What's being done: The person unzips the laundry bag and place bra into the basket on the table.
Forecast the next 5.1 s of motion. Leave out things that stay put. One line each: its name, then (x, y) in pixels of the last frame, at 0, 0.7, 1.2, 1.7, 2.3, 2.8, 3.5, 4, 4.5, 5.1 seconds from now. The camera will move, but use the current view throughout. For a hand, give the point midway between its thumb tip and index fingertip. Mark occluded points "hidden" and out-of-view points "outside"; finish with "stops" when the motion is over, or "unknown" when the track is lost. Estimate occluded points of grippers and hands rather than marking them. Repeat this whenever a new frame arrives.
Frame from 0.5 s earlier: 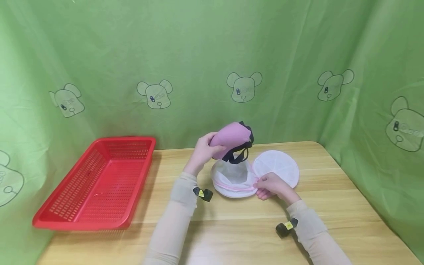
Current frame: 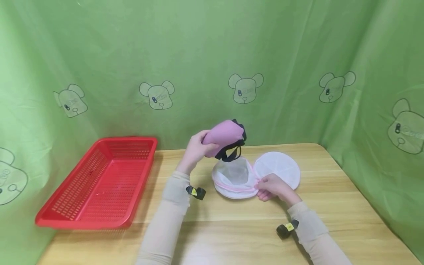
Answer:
pink bra with black straps: (225, 138) (208, 134) (193, 132) (180, 134) (164, 139) (154, 142) (143, 145) (132, 147) (124, 150) (120, 150)
left hand: (228, 139) (210, 134) (196, 133) (183, 134) (168, 139) (159, 143) (147, 146) (137, 148) (129, 150) (125, 150)

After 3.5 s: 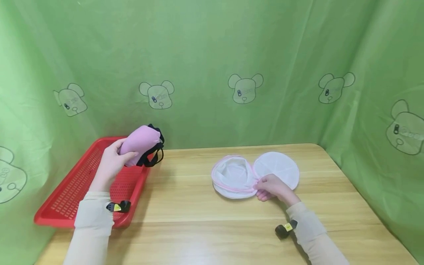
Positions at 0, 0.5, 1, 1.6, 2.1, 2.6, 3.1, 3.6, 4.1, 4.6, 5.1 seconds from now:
pink bra with black straps: (142, 144) (132, 146) (124, 149) (119, 149) (119, 150) (119, 151) (118, 155) (117, 161) (117, 166) (118, 174) (120, 177)
left hand: (147, 145) (136, 147) (128, 149) (124, 149) (125, 150) (125, 151) (124, 155) (123, 159) (123, 164) (124, 169) (123, 172)

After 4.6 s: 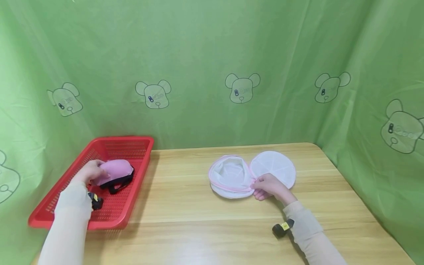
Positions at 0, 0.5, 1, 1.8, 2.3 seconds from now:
left hand: (120, 170) (120, 173) (119, 172) (116, 164) (116, 158)

